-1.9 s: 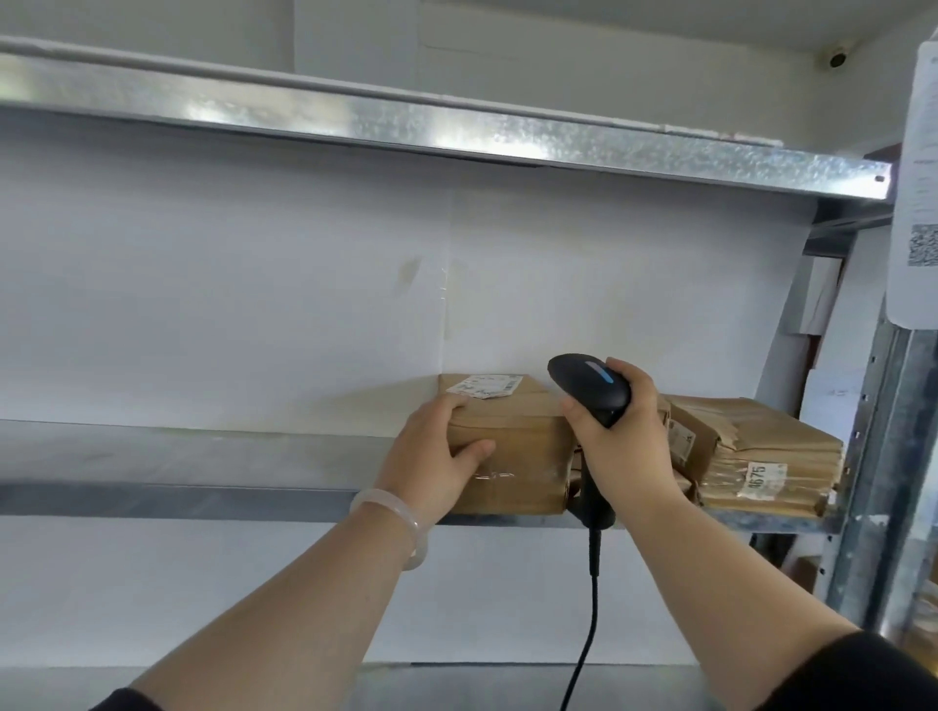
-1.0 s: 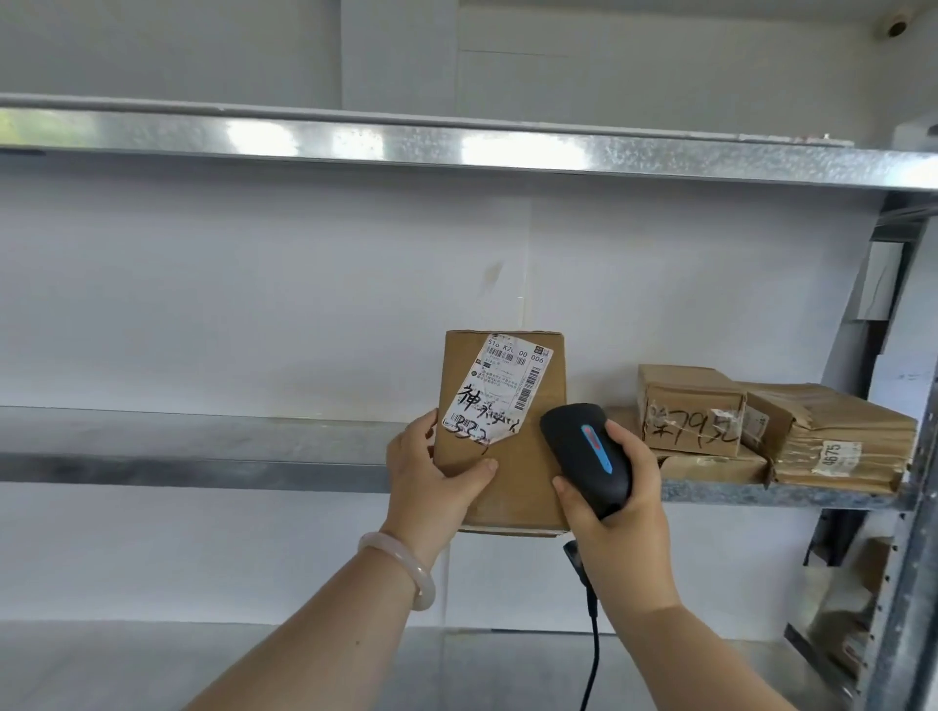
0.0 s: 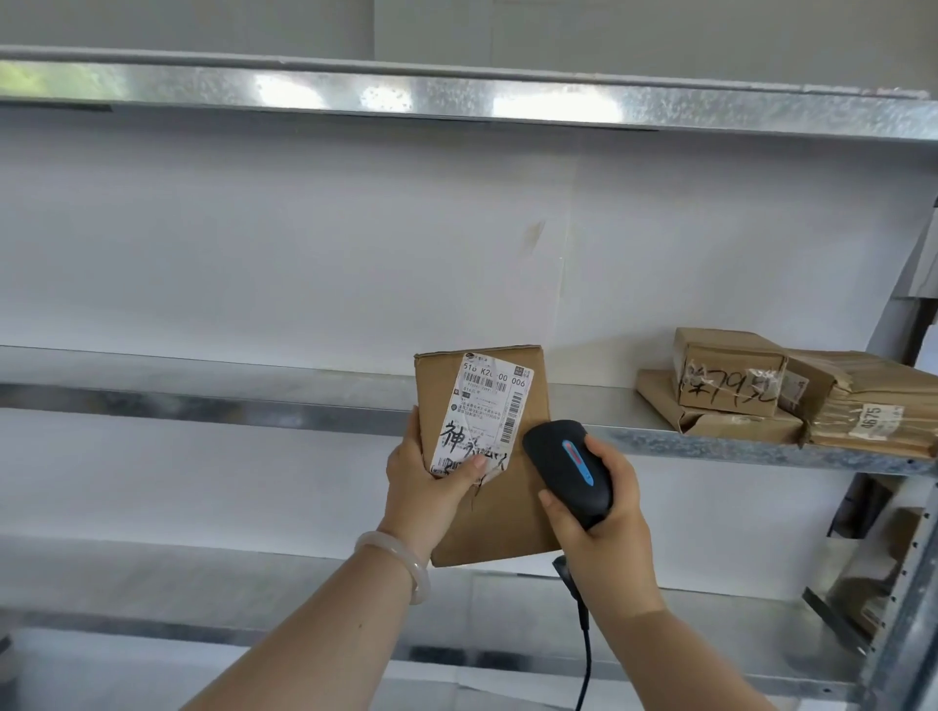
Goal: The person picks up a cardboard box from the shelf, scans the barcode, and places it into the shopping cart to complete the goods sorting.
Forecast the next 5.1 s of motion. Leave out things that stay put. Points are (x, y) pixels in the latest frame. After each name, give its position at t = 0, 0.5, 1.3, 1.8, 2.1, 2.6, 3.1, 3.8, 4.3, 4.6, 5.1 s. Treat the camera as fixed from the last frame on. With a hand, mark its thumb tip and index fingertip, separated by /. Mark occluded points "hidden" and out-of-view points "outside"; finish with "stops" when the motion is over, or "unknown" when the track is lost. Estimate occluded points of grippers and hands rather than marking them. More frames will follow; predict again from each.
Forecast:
black handheld barcode scanner: (570, 475) (520, 464) (482, 453) (480, 457) (444, 453) (76, 558) outside outside outside outside outside
large taped cardboard box with white label: (485, 454) (432, 455) (423, 444) (418, 446) (349, 468) outside outside outside hidden hidden hidden
left hand: (483, 457)/(450, 414) (431, 445)/(387, 418) (425, 442)/(387, 411) (425, 447)/(386, 415) (348, 463)/(307, 436) outside outside unknown
right hand: (541, 499)/(582, 443) (492, 487)/(528, 427) (451, 470)/(491, 418) (444, 474)/(490, 421) (413, 472)/(455, 415) (21, 606)/(81, 511) outside outside outside outside outside

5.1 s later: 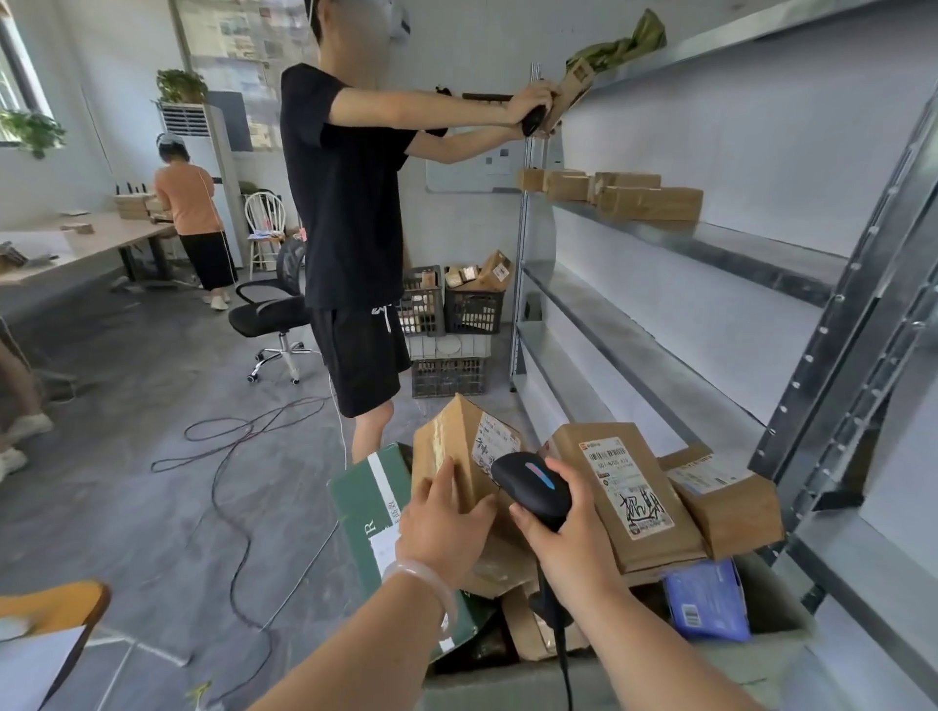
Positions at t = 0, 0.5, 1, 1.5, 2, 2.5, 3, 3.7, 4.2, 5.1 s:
black handheld barcode scanner: (533, 493) (532, 491) (522, 492) (517, 496) (516, 497) (529, 503) (537, 504) (527, 507) (532, 514) (534, 504)
large taped cardboard box with white label: (473, 490) (466, 497) (458, 500) (460, 503) (461, 510) (465, 508) (471, 511) (464, 527) (475, 534) (477, 537)
left hand: (489, 489)/(445, 450) (488, 495)/(442, 454) (478, 504)/(433, 459) (447, 486)/(417, 459) (434, 514)/(374, 508) (435, 526)/(404, 513) (447, 539)/(420, 519) (447, 554)/(421, 517) (465, 565)/(395, 518) (465, 567)/(390, 519)
right hand: (509, 505)/(545, 458) (509, 506)/(544, 455) (498, 508)/(534, 458) (493, 511)/(529, 463) (494, 513)/(528, 465) (506, 513)/(541, 468) (515, 515)/(550, 472) (504, 523)/(537, 473) (512, 527)/(545, 480) (513, 520)/(544, 473)

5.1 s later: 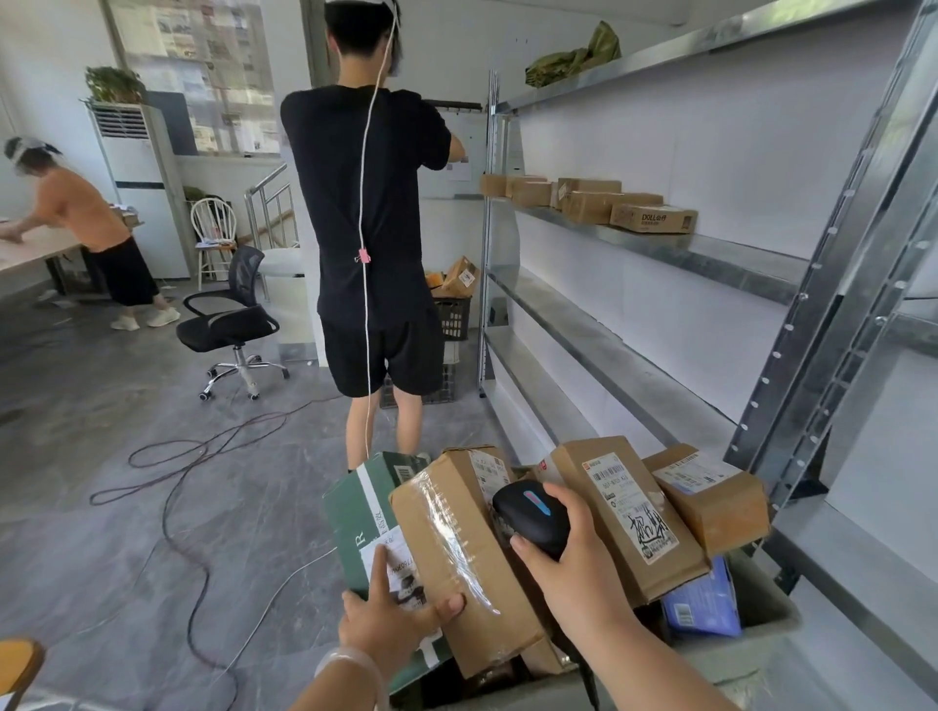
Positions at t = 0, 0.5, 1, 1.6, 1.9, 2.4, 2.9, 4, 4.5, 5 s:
black handheld barcode scanner: (532, 519) (539, 514) (540, 523) (562, 518) (583, 523) (592, 530) (599, 523) (606, 527) stops
large taped cardboard box with white label: (471, 557) (471, 543) (470, 555) (478, 559) (483, 560) (498, 572) (500, 570) (506, 581) (505, 590) (506, 592)
left hand: (461, 592)/(374, 545) (455, 590)/(374, 538) (460, 600)/(379, 543) (461, 604)/(375, 549) (465, 606)/(383, 545) (475, 616)/(393, 539) (478, 616)/(394, 541) (480, 628)/(392, 548) (472, 617)/(400, 549) (466, 600)/(403, 549)
right hand: (512, 538)/(541, 486) (515, 532)/(550, 480) (518, 539)/(552, 488) (540, 535)/(575, 483) (558, 536)/(599, 488) (568, 541)/(606, 496) (576, 534)/(613, 488) (582, 539)/(621, 493) stops

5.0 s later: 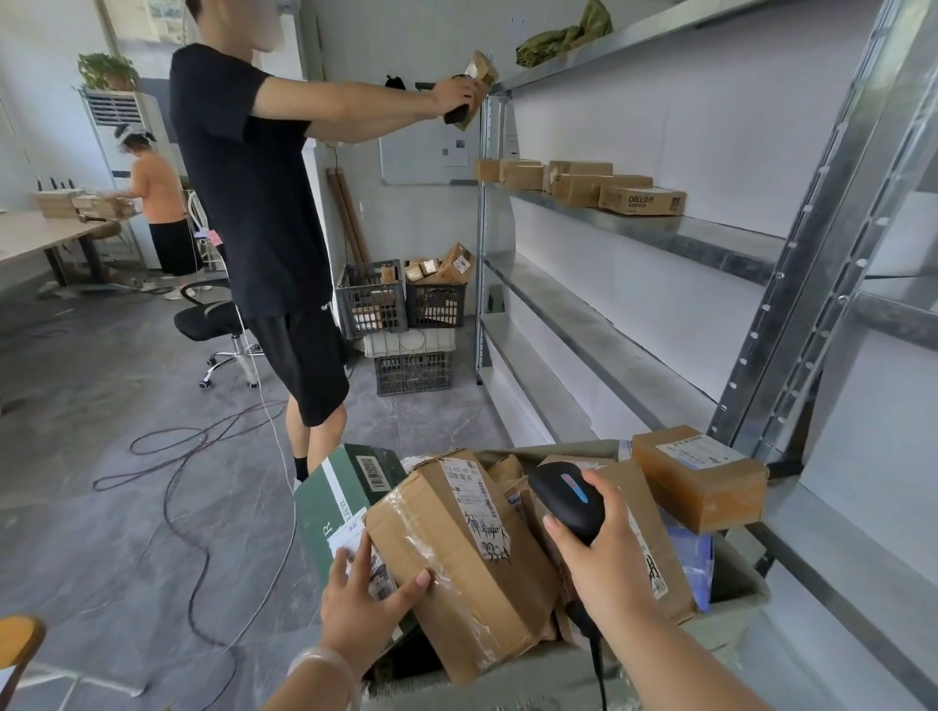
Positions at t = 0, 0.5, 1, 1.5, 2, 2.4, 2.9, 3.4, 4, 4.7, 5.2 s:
black handheld barcode scanner: (567, 503) (570, 505) (586, 522) (781, 600) hidden hidden hidden hidden hidden hidden hidden
left hand: (430, 572)/(374, 526) (423, 560)/(359, 519) (436, 544)/(361, 487) (649, 596)/(569, 490) unknown
right hand: (543, 517)/(583, 471) (545, 517)/(585, 472) (561, 538)/(597, 482) (738, 628)/(789, 546) unknown

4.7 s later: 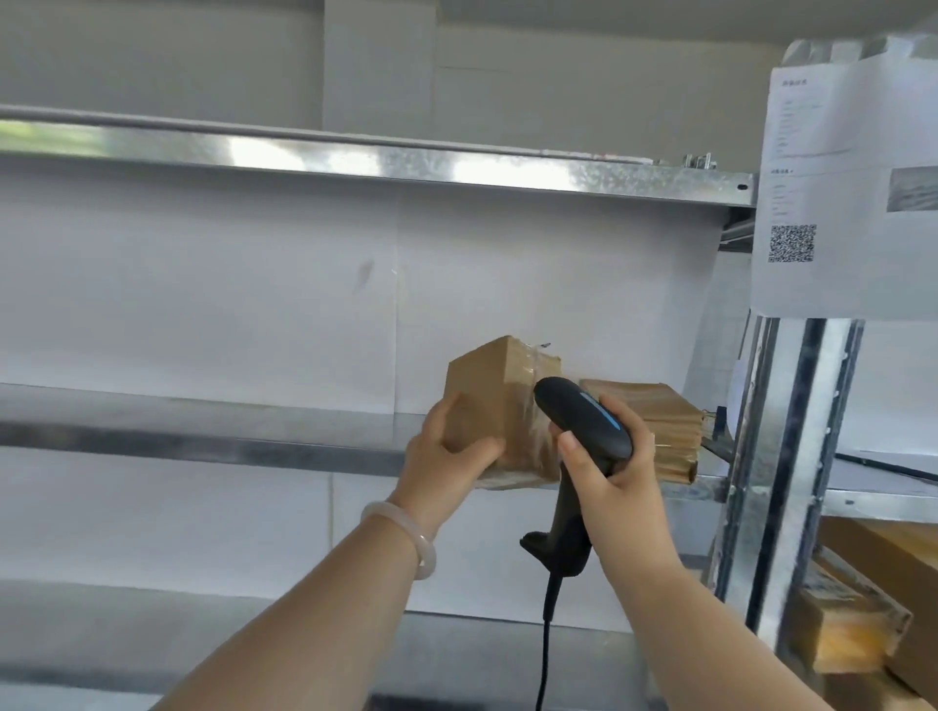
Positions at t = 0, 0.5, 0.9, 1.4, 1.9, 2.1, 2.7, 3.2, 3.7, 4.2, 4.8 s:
black handheld barcode scanner: (582, 440) (491, 546) (472, 568) (428, 628) (357, 691) (352, 694) (108, 651) outside outside outside outside
small cardboard box with handwritten 79: (501, 409) (435, 496) (401, 542) (365, 582) (315, 591) (301, 599) (44, 654) outside outside outside outside
left hand: (506, 437)/(468, 388) (462, 544)/(412, 488) (365, 564)/(342, 523) (321, 594)/(311, 565) (270, 604)/(252, 579) (255, 619)/(238, 592) outside outside outside outside outside
right hand: (559, 435)/(601, 397) (464, 564)/(502, 503) (447, 577)/(484, 525) (401, 648)/(435, 589) outside/(366, 647) outside/(362, 653) (77, 684)/(117, 609) outside outside outside outside

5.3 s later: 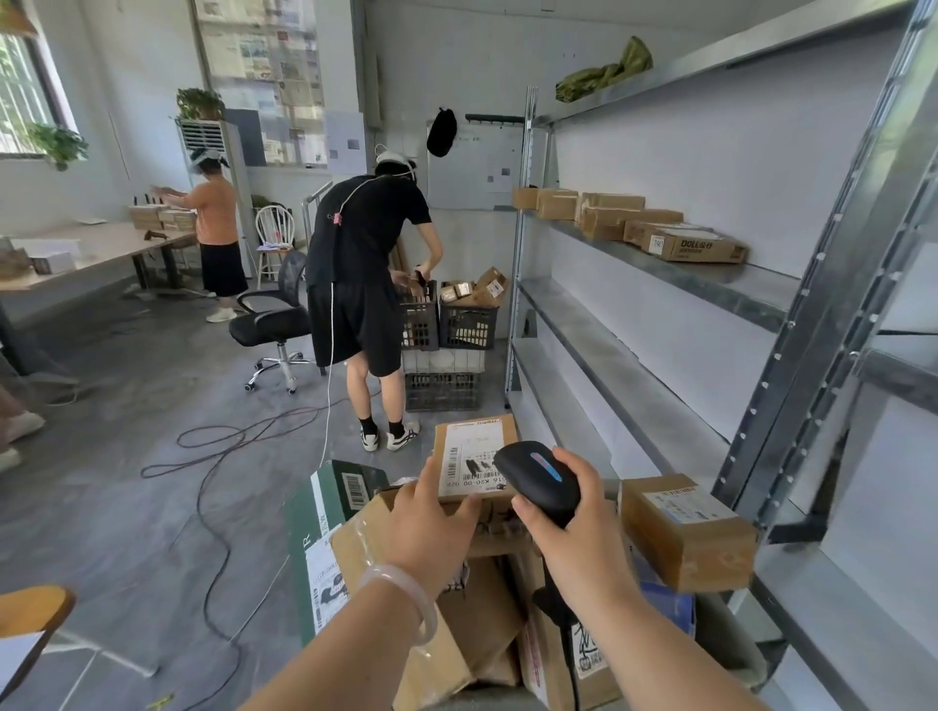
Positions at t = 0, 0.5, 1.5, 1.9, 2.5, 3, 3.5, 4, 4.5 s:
black handheld barcode scanner: (539, 484) (549, 484) (657, 536) outside hidden hidden hidden hidden hidden
small cardboard box with handwritten 79: (476, 472) (494, 487) (507, 484) (507, 484) hidden hidden hidden hidden hidden
left hand: (473, 488)/(445, 452) (489, 496)/(465, 466) (575, 534)/(542, 465) (783, 670)/(756, 559) unknown
right hand: (512, 499)/(552, 450) (523, 499)/(562, 449) (618, 549)/(671, 495) outside unknown

